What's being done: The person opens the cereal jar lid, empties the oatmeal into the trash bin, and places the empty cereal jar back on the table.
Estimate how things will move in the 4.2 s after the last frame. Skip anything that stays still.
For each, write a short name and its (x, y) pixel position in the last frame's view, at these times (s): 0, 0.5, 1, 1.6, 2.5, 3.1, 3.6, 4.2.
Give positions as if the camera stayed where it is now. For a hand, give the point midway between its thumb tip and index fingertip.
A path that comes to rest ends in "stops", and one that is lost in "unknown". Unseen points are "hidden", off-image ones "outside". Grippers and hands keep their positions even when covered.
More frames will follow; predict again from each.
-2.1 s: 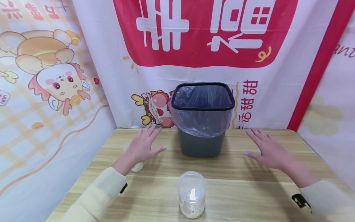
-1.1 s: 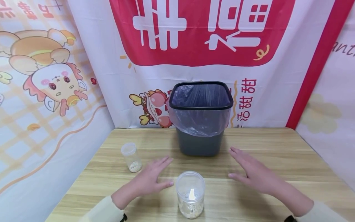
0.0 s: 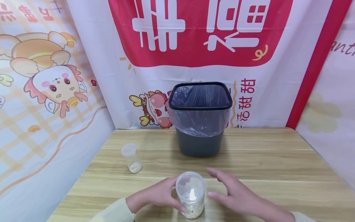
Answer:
large clear plastic oatmeal jar: (191, 199) (193, 198) (194, 193) (197, 187) (198, 188) (198, 189) (196, 191) (196, 185)
round clear plastic jar lid: (190, 186) (192, 185) (197, 179) (203, 174) (206, 173) (206, 175) (203, 175) (201, 170)
left hand: (187, 192) (190, 194) (194, 189) (196, 181) (198, 183) (199, 184) (198, 184) (196, 178)
right hand: (204, 179) (197, 182) (198, 179) (200, 173) (199, 172) (200, 174) (197, 175) (196, 169)

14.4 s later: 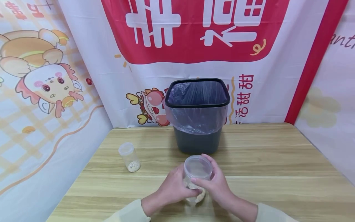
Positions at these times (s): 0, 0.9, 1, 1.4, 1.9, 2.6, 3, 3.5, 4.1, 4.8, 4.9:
round clear plastic jar lid: (198, 167) (197, 166) (197, 166) (198, 167) (198, 167) (198, 166) (199, 166) (199, 164) (210, 153) (226, 149) (228, 147)
right hand: (195, 166) (197, 165) (197, 165) (194, 166) (195, 165) (197, 165) (196, 165) (196, 162) (206, 152) (221, 146) (223, 146)

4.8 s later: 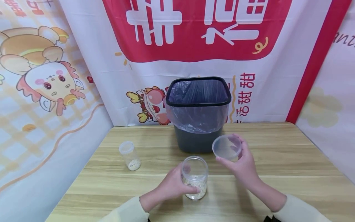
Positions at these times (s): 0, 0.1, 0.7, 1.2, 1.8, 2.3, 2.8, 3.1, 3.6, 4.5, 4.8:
round clear plastic jar lid: (226, 148) (229, 147) (234, 151) (237, 157) (242, 164) (246, 168) (242, 168) stops
right hand: (222, 146) (224, 145) (228, 148) (231, 155) (241, 167) (242, 170) (238, 172) (237, 173) (237, 174) (232, 167) (228, 165)

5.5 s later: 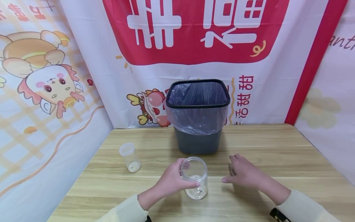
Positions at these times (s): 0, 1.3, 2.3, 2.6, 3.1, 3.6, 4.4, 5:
large clear plastic oatmeal jar: (195, 178) (199, 174) (200, 174) (200, 173) (200, 173) (204, 169) (209, 166) (212, 164)
left hand: (192, 173) (191, 168) (192, 170) (192, 169) (191, 168) (183, 153) (181, 116) (180, 104)
right hand: (224, 167) (206, 168) (197, 172) (196, 172) (197, 172) (201, 169) (206, 166) (209, 165)

